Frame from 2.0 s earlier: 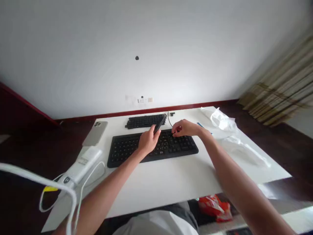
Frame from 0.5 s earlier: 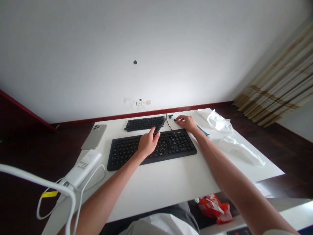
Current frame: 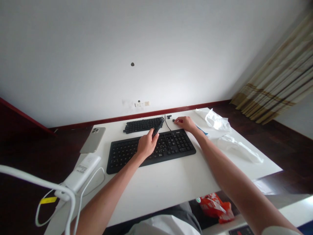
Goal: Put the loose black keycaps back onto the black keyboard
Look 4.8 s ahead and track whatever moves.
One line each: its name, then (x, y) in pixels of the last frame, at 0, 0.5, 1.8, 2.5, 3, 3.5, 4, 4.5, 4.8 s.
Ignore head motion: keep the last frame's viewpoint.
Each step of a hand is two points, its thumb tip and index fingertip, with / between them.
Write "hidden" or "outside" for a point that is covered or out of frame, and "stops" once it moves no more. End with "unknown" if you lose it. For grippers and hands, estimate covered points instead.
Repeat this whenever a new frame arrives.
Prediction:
right hand: (175, 122)/(175, 122) (174, 120)/(173, 121) (173, 121)/(170, 119) (176, 119)/(173, 118) (172, 120)/(168, 119) (170, 120)/(167, 118) (174, 119)/(172, 121) stops

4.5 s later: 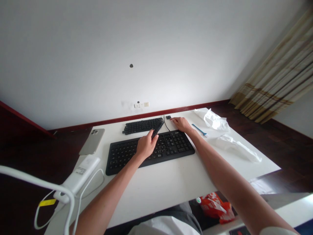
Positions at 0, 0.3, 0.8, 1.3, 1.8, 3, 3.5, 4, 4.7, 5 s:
black keycap puller tool: (157, 129) (157, 129) (157, 129) (168, 121) (178, 119) (172, 126) (170, 129) (174, 127) (172, 129) (164, 133)
left hand: (157, 135)/(156, 134) (157, 135)/(156, 134) (157, 134)/(156, 132) (159, 137)/(157, 130) (177, 165)/(174, 141) (176, 158)/(176, 146) (175, 158)/(176, 146) (175, 158)/(176, 146) (175, 159)/(176, 146) (171, 159)/(176, 148)
right hand: (173, 120)/(170, 120) (172, 120)/(170, 120) (167, 127)/(164, 124) (167, 119)/(165, 123) (174, 116)/(173, 112) (168, 119)/(171, 123) (162, 123)/(169, 128) (166, 122)/(172, 128) (162, 124)/(170, 129) (155, 131)/(162, 137)

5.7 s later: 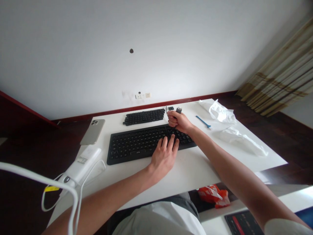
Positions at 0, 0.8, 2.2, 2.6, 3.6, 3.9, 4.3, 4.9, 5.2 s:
black keycap puller tool: (177, 117) (171, 121) (175, 119) (176, 119) (173, 122) (175, 119) (171, 124) (178, 118) (176, 117)
right hand: (167, 112)/(176, 118) (160, 118)/(169, 124) (164, 115)/(173, 121) (165, 114)/(174, 120) (161, 118)/(170, 123) (163, 114)/(172, 120) (159, 120)/(168, 125) (170, 110)/(176, 115) (166, 112)/(174, 118)

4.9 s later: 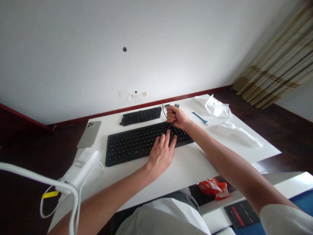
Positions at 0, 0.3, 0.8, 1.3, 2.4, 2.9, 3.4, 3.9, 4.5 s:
black keycap puller tool: (174, 115) (173, 114) (168, 121) (173, 116) (162, 118) (163, 121) (160, 122) (168, 123) (164, 128)
right hand: (166, 108)/(173, 113) (162, 110)/(170, 115) (156, 119)/(165, 124) (163, 111)/(172, 115) (163, 127)/(164, 127) (165, 129)/(165, 130) (164, 130)/(161, 129) (168, 131)/(165, 131) (165, 132)/(165, 133)

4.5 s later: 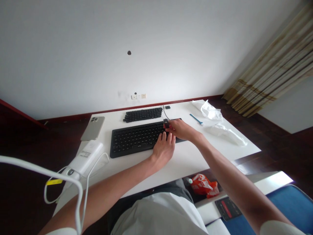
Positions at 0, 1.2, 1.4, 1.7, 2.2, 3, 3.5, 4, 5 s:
black keycap puller tool: (166, 125) (180, 119) (182, 118) (186, 117) (164, 121) (151, 116) stops
left hand: (170, 143)/(173, 135) (172, 143)/(174, 134) (171, 143)/(174, 134) (173, 144)/(176, 134) (168, 123)/(170, 120) (156, 116)/(158, 120) stops
right hand: (167, 129)/(167, 129) (173, 124)/(172, 124) (174, 124)/(174, 124) (176, 120)/(176, 120) (165, 130)/(164, 132) (173, 114)/(170, 111) (171, 113)/(171, 110) (173, 113)/(172, 112) (172, 113)/(169, 110)

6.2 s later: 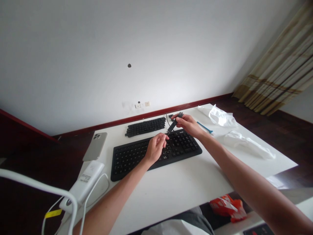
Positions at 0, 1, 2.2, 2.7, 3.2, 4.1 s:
black keycap puller tool: (175, 123) (179, 118) (184, 124) (185, 125) (184, 126) (181, 126)
left hand: (166, 135)/(169, 141) (168, 138)/(168, 137) (182, 161)/(186, 150) (181, 160)/(183, 142) (181, 160)/(184, 144) (182, 160)/(184, 146)
right hand: (176, 118)/(171, 119) (175, 117)/(175, 120) (179, 114)/(182, 119) (180, 114)/(183, 119) (179, 114)/(182, 119) (172, 119)/(176, 126)

